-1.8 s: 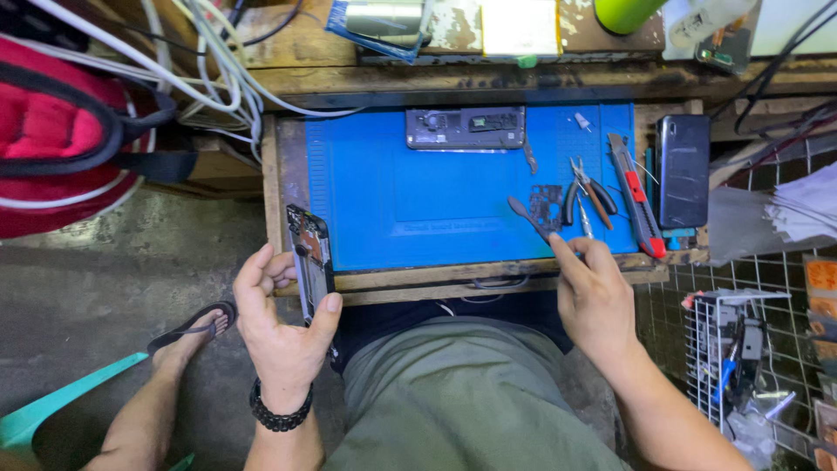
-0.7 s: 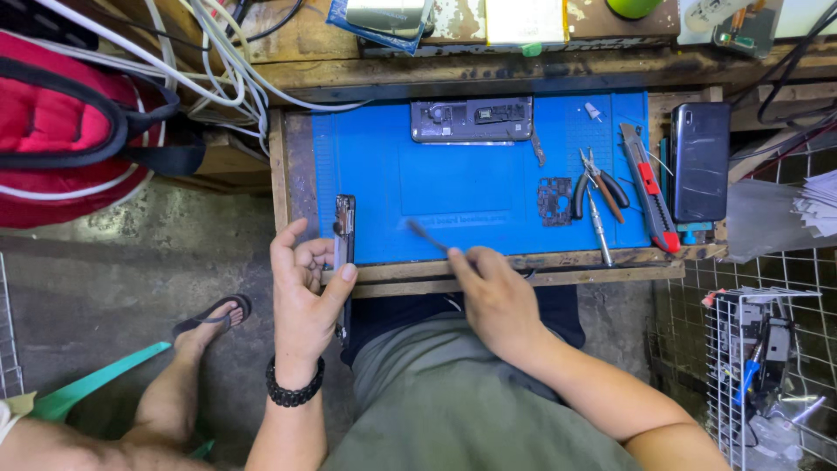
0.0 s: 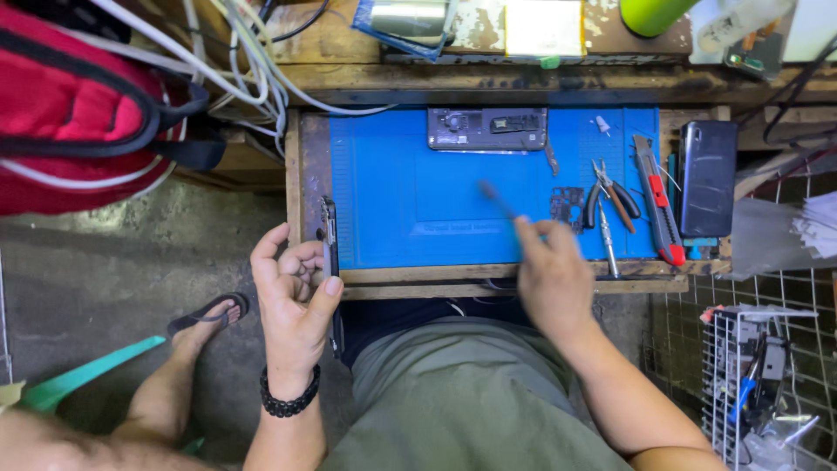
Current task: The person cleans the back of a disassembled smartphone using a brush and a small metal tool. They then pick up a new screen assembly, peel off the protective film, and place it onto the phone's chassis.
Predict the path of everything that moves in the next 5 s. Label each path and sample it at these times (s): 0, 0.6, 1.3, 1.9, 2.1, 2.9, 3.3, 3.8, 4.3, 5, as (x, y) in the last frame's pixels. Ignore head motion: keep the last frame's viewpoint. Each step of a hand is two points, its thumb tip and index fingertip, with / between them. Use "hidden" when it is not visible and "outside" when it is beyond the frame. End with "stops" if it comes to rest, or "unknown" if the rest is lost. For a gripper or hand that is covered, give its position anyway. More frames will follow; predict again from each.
opened smartphone chassis: (331, 262) (318, 266) (305, 273) (291, 281) (294, 282) (284, 277) (287, 279) (296, 274) (301, 276) (334, 265)
small dark cleaning brush: (511, 215) (445, 213) (461, 246) (386, 219) (390, 234) (369, 234) (359, 226) (401, 227) (388, 198) (421, 161)
left hand: (339, 280)/(286, 228) (329, 280)/(266, 229) (315, 290)/(249, 236) (305, 301)/(231, 246) (307, 301)/(235, 248) (294, 301)/(222, 248) (298, 302)/(226, 250) (308, 297)/(238, 242) (313, 297)/(244, 245) (344, 278)/(291, 233)
right hand: (530, 251)/(519, 217) (473, 252)/(455, 220) (505, 256)/(466, 243) (427, 208)/(392, 212) (425, 213)/(396, 222) (400, 227)/(371, 228) (397, 221)/(365, 218) (441, 225)/(406, 223) (422, 196)/(394, 191) (451, 189)/(430, 157)

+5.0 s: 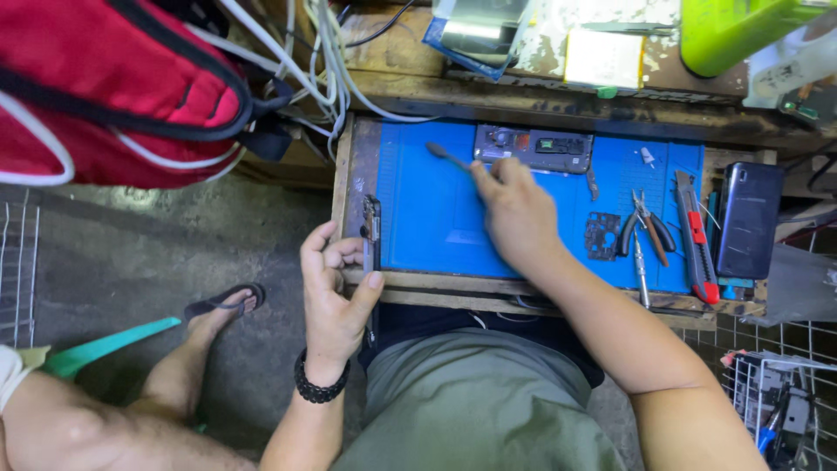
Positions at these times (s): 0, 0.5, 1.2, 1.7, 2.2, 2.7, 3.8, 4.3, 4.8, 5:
opened smartphone chassis: (371, 259) (404, 250) (392, 254) (498, 228) (526, 227) stops
small dark cleaning brush: (464, 166) (431, 178) (450, 254) (620, 274) (638, 266) (642, 258) (724, 212) (746, 219) stops
left hand: (382, 273)/(335, 224) (414, 263)/(368, 212) (401, 278)/(349, 216) (491, 261)/(503, 194) (516, 256)/(543, 189) (422, 332)/(416, 312) (387, 277)/(386, 269) (424, 346)/(415, 319) (464, 237)/(470, 209) (457, 238)/(454, 204)
right hand: (491, 196)/(474, 163) (455, 205)/(431, 178) (461, 269)/(431, 252) (619, 310)/(603, 275) (626, 303)/(622, 272) (630, 303)/(631, 271) (694, 257)/(700, 229) (585, 304)/(582, 280) (598, 282)/(603, 263) (617, 283)/(627, 270)

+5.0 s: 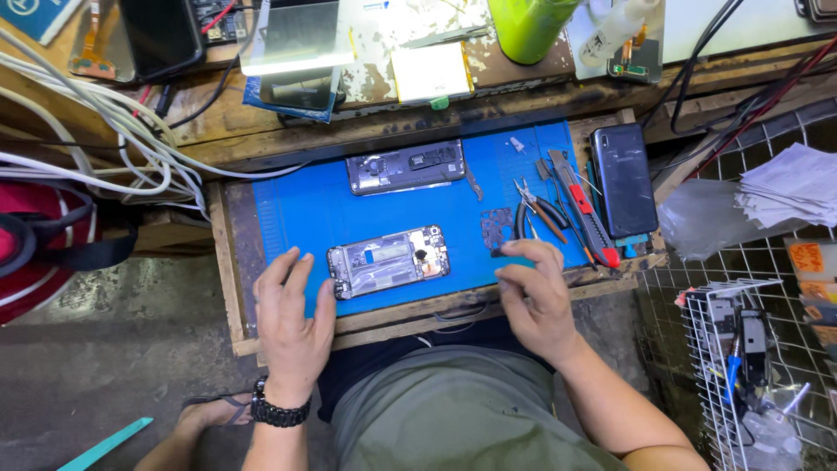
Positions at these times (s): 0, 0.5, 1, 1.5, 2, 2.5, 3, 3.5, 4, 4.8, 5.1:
black replacement screen with orange flex cable: (298, 47) (298, 47) (298, 47) (298, 47) (298, 47) (298, 47) (298, 47) (298, 47) (303, 30) (271, 26) (353, 147)
clear protective film with tab: hidden (426, 10) (426, 10) (410, 20) (395, 29) (497, 108) (476, 72) (462, 63) stops
left hand: (333, 287)/(314, 257) (516, 345)/(548, 327) (494, 387)/(497, 338) (400, 368)/(386, 331) (394, 366)/(381, 329) (363, 301)/(344, 269) (363, 306)/(346, 272) (358, 303)/(341, 269) (339, 74)/(263, 21) (311, 87)/(236, 59) (376, 213)/(305, 191)
right hand: (501, 282)/(502, 268) (509, 453)/(488, 392) (497, 299)/(496, 265) (367, 74)/outside (378, 80)/outside (502, 140)/(530, 91) (449, 89)/(475, 50) (460, 136)/(490, 78) (411, 319)/(402, 294) (449, 294)/(443, 272) (433, 239)/(421, 195)

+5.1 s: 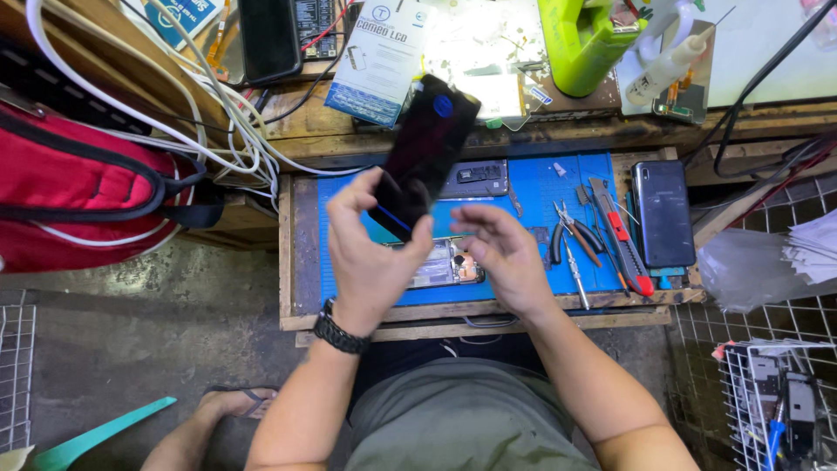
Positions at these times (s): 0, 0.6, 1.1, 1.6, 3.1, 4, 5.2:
opened smartphone chassis: (438, 263) (438, 263) (438, 263) (438, 263) (445, 266) (418, 240) (440, 252)
black replacement screen with orange flex cable: (422, 154) (533, 252) (537, 327) (537, 300) (656, 258) (528, 273) (448, 250)
left hand: (425, 220)/(369, 192) (505, 327)/(462, 263) (486, 398)/(425, 339) (492, 371)/(478, 289) (434, 295)/(439, 246) (422, 281)/(400, 201) (445, 291)/(438, 217)
right hand: (473, 251)/(465, 212) (540, 311)/(502, 213) (539, 392)/(508, 295) (540, 340)/(527, 275) (637, 297)/(638, 215) (505, 321)/(523, 243) (449, 304)/(459, 222)

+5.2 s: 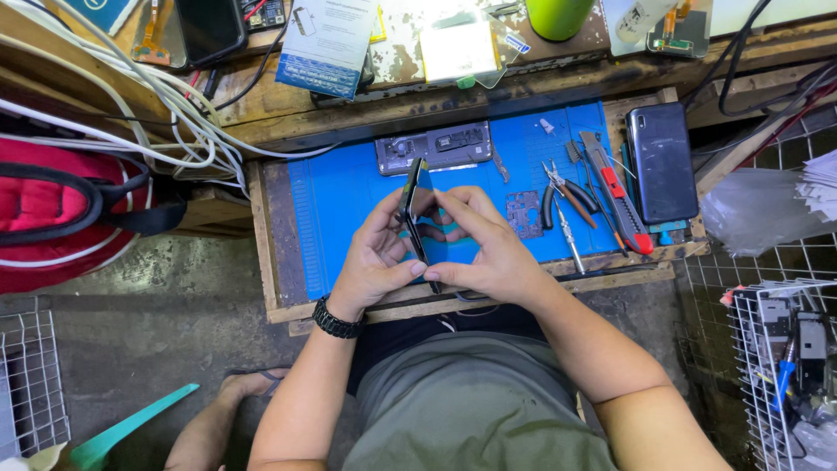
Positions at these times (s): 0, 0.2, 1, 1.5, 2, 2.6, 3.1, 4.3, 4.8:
opened smartphone chassis: (413, 225) (412, 227) (380, 206) (388, 219) (394, 223) (400, 235) (426, 219) (439, 227) (443, 228)
black replacement screen with orange flex cable: (420, 222) (419, 224) (380, 205) (389, 217) (394, 220) (400, 233) (416, 217) (438, 218) (441, 218)
left hand: (423, 266)/(412, 187) (423, 265)/(420, 191) (350, 213)/(385, 182) (358, 222)/(395, 193) (383, 242)/(382, 192) (379, 260)/(416, 210) (414, 236)/(398, 200) (423, 214)/(439, 198) (435, 236)/(440, 204)
right hand: (430, 279)/(433, 190) (429, 280)/(431, 191) (438, 275)/(435, 221) (442, 261)/(435, 242) (446, 274)/(437, 262) (425, 302)/(420, 289) (446, 271)/(458, 229) (466, 295)/(468, 268) (464, 296)/(464, 269)

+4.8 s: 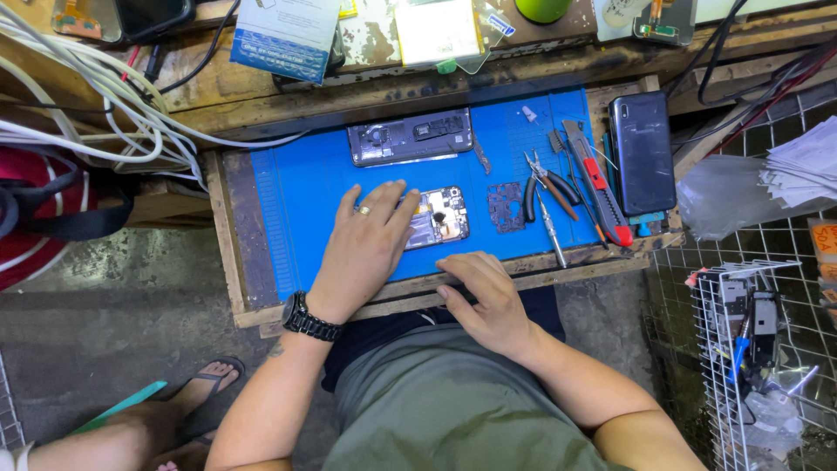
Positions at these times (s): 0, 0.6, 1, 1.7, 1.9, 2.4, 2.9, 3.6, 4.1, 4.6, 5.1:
left hand: (410, 229)/(415, 194) (413, 220)/(408, 208) stops
right hand: (442, 291)/(442, 264) (445, 233)/(443, 211) (443, 234)/(443, 212) (426, 242)/(429, 210) (426, 241)/(429, 209) (424, 238)/(425, 208) (424, 237)/(425, 209) (423, 236)/(424, 208) (425, 234)/(424, 212) (427, 235)/(424, 206) (432, 236)/(427, 214)

